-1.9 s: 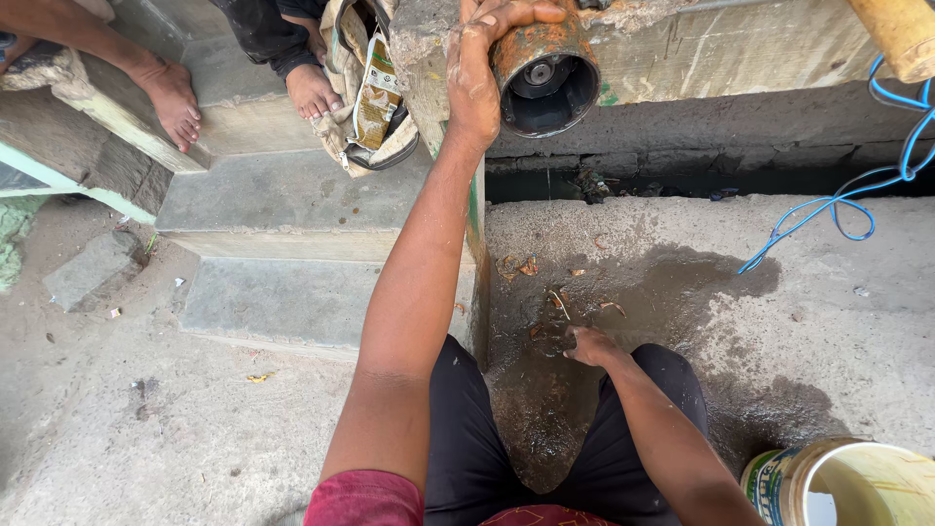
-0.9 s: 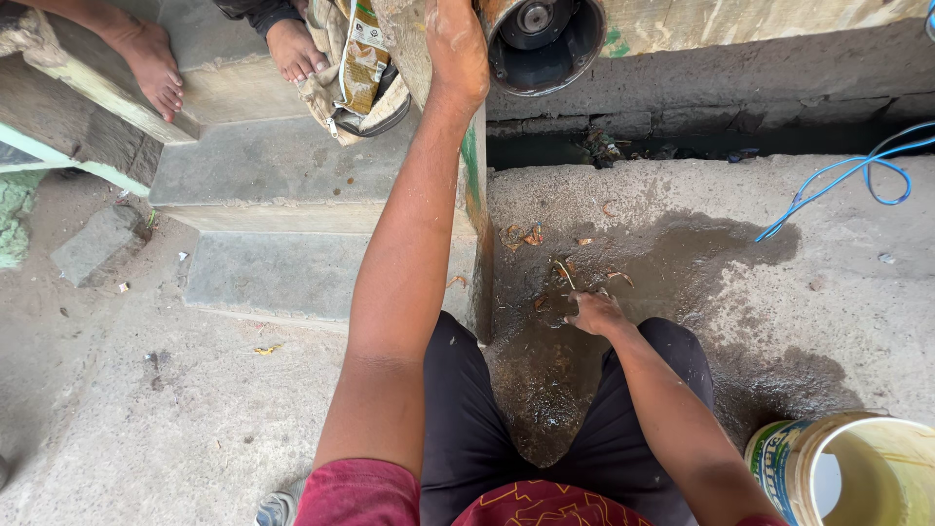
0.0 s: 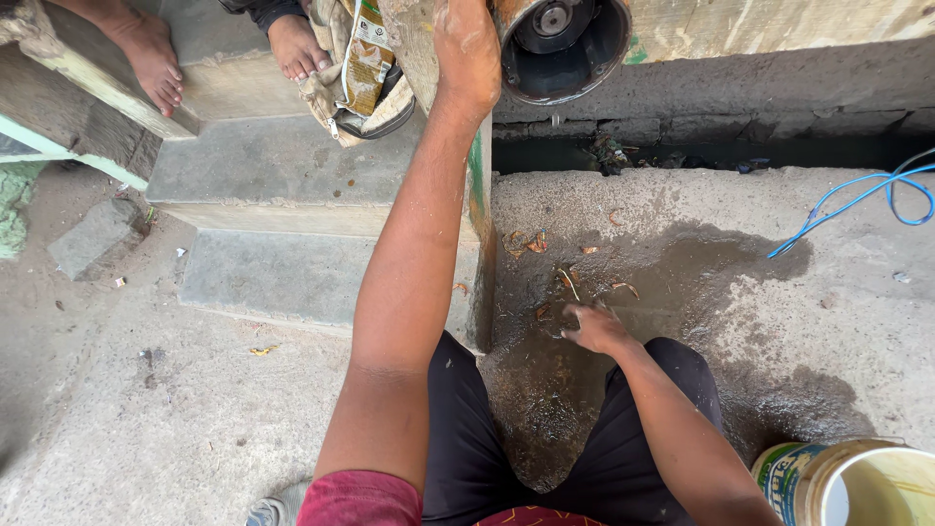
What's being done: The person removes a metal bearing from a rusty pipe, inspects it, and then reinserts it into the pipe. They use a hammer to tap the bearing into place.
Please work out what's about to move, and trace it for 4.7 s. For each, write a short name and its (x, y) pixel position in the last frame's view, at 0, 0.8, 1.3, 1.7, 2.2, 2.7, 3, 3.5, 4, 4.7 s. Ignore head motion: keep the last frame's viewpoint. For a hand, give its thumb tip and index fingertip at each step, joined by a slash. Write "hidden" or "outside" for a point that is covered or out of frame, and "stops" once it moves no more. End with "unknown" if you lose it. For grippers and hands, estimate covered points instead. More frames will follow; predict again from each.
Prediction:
rusty orange pipe: (560, 26) (565, 38) (567, 24) (560, 8) outside outside outside outside outside outside
left hand: outside (489, 5)/(486, 32) (486, 1)/outside outside outside outside outside outside outside outside
right hand: (556, 334)/(559, 310) (490, 197)/(575, 159) (486, 187)/(561, 162) (493, 188)/(559, 179) unknown

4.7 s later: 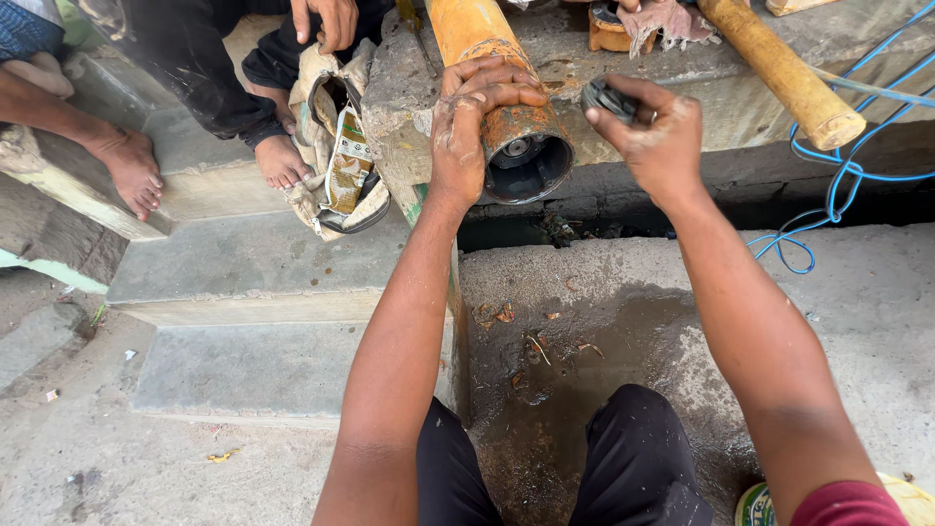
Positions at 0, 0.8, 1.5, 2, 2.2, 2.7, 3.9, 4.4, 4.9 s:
round metal bearing: (609, 101) (611, 73) (581, 63) (582, 66) (583, 67) hidden hidden hidden hidden
left hand: (476, 95)/(534, 97) (475, 95)/(533, 99) (476, 95)/(532, 99) (475, 97)/(531, 100) (475, 96)/(533, 97) (468, 94)/(526, 97) (488, 103)/(504, 88) (468, 91)/(530, 95) (471, 90)/(531, 92)
right hand: (593, 115)/(605, 84) (643, 30)/(620, 32) (566, 77)/(581, 39) (572, 91)/(585, 64) (578, 92)/(597, 55) (590, 176)/(559, 147) (519, 173)/(553, 146) (514, 172)/(545, 146) (538, 230)/(562, 211)

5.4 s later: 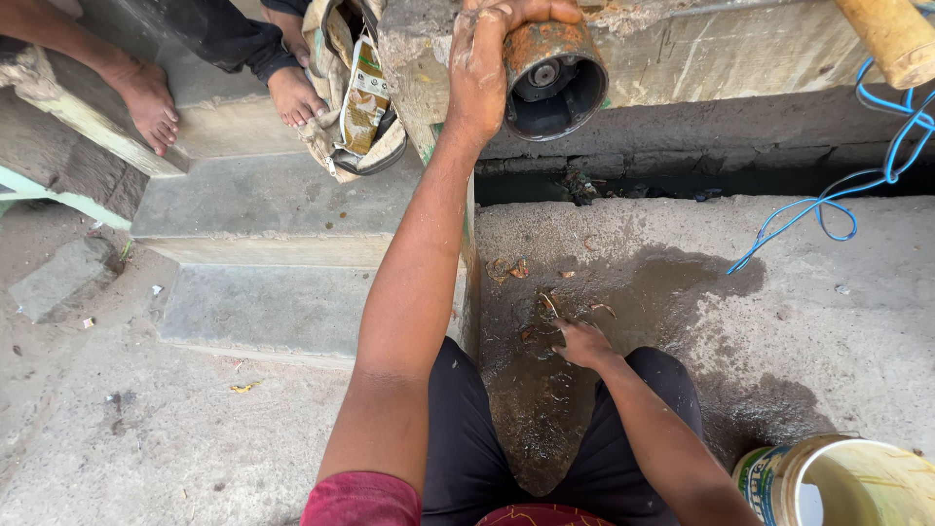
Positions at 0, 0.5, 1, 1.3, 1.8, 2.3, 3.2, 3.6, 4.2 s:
left hand: (493, 5)/(566, 20) (484, 11)/(548, 24) (490, 11)/(564, 20) (487, 5)/(551, 14) (514, 35)/(516, 11) (488, 12)/(551, 14) (490, 18)/(545, 24) (503, 22)/(521, 7) (487, 4)/(543, 12)
right hand: (550, 352)/(553, 319) (546, 367)/(551, 336) (544, 346)/(549, 324) (523, 255)/(575, 186) (467, 215)/(537, 126) (471, 234)/(532, 106) (474, 211)/(539, 118) (470, 196)/(558, 83) (462, 200)/(531, 90)

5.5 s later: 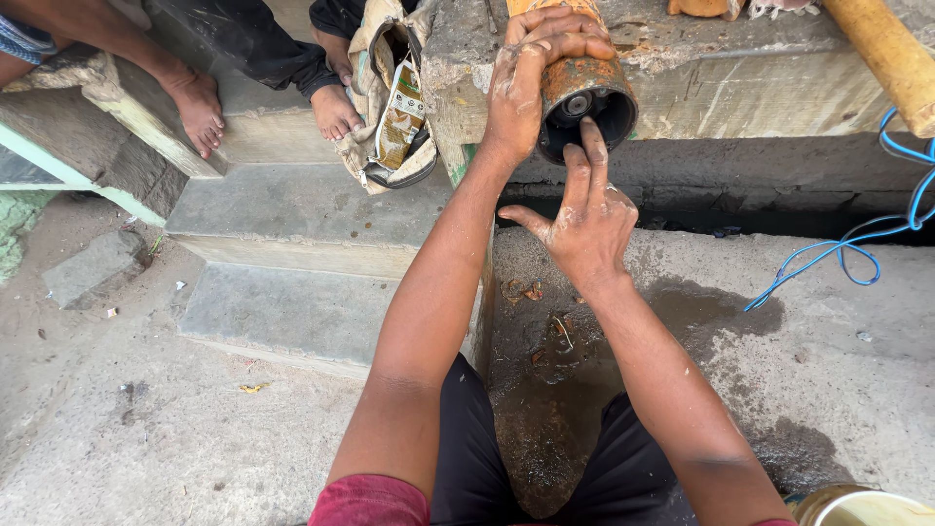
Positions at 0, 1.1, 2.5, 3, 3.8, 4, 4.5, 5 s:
round metal bearing: hidden hidden outside (478, 155) (557, 324) (564, 328) (573, 334) (586, 344)
left hand: (547, 47)/(599, 50) (573, 57)/(589, 49) outside (513, 175)/(458, 100) (588, 355)/(544, 270) (593, 359)/(553, 274) (600, 365)/(562, 279) (613, 375)/(579, 289)
right hand: (498, 215)/(573, 148) outside (542, 4)/outside (530, 182)/(503, 134) (624, 349)/(588, 331) (625, 355)/(590, 333) (614, 379)/(598, 326) (603, 426)/(596, 329)

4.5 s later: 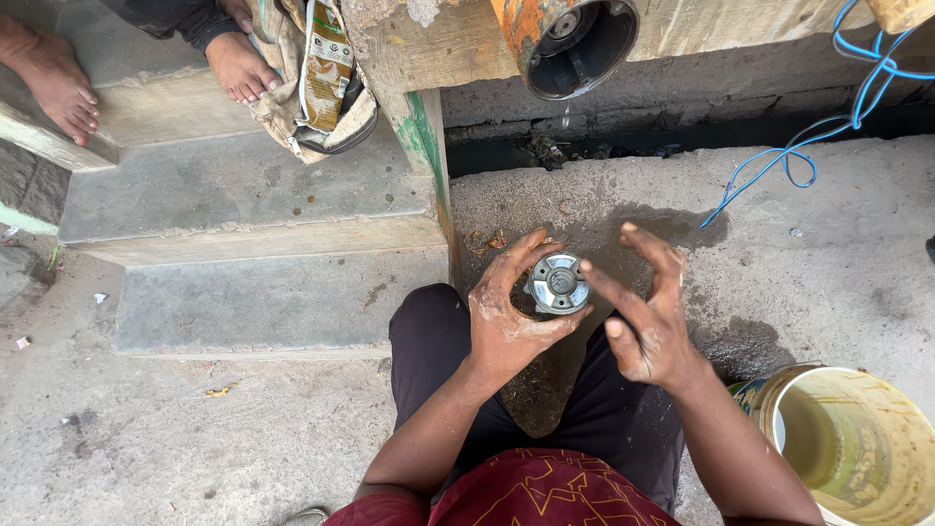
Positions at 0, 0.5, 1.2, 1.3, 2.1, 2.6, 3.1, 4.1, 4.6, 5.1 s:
round metal bearing: (558, 285) (572, 292) (572, 288) (571, 287) (571, 289) (570, 292) stops
left hand: (588, 311)/(541, 231) (602, 318)/(559, 238) (598, 316)/(560, 234) (598, 312)/(558, 233) (599, 315)/(556, 241) (591, 323)/(557, 243) (604, 321)/(567, 255) (599, 324)/(563, 257) (601, 327)/(563, 257) (601, 326)/(554, 250)
right hand: (606, 323)/(581, 272) (601, 370)/(577, 275) (610, 397)/(583, 297) (616, 392)/(599, 294) (606, 371)/(601, 284) (594, 397)/(585, 317) (597, 312)/(601, 292) (577, 363)/(587, 320) (586, 406)/(571, 305) (578, 360)/(604, 283)

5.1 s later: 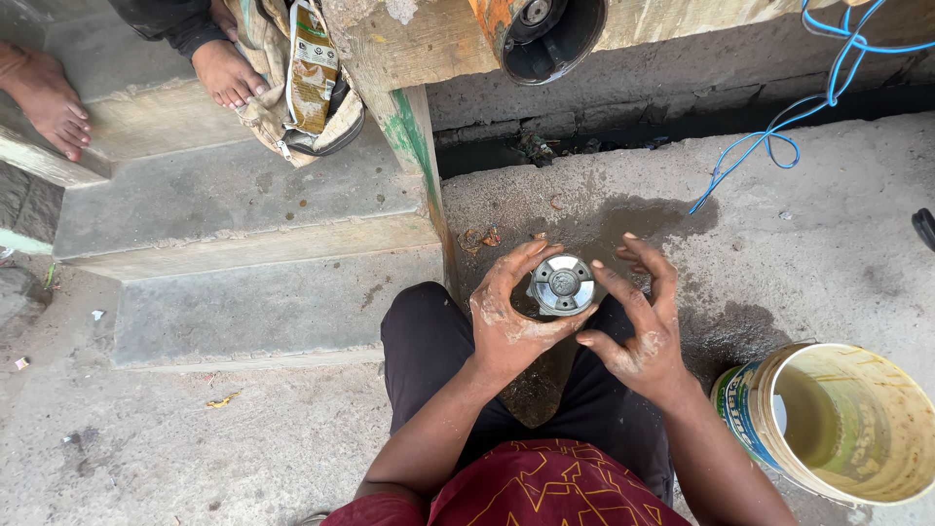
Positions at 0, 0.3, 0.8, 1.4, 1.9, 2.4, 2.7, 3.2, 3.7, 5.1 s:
round metal bearing: (562, 285) (563, 287) (571, 288) (569, 275) (577, 288) (566, 283) (564, 272) (371, 53) outside outside
rusty orange pipe: (536, 10) (536, 10) (536, 10) (536, 10) (536, 10) (536, 10) (536, 10) (536, 10) (536, 10) outside
left hand: (593, 311)/(543, 239) (592, 317)/(556, 252) (602, 324)/(579, 259) (561, 284)/(565, 253) (563, 288)/(574, 262) (550, 280)/(562, 259) (544, 275)/(554, 250) (343, 53)/(356, 67) outside outside
right hand: (573, 346)/(594, 269) (570, 341)/(587, 278) (588, 309)/(587, 278) (584, 301)/(579, 272) (582, 317)/(590, 272) (580, 310)/(571, 296) (578, 305)/(573, 281) (568, 139)/(584, 88) (523, 55)/(547, 7) (535, 42)/(561, 27)

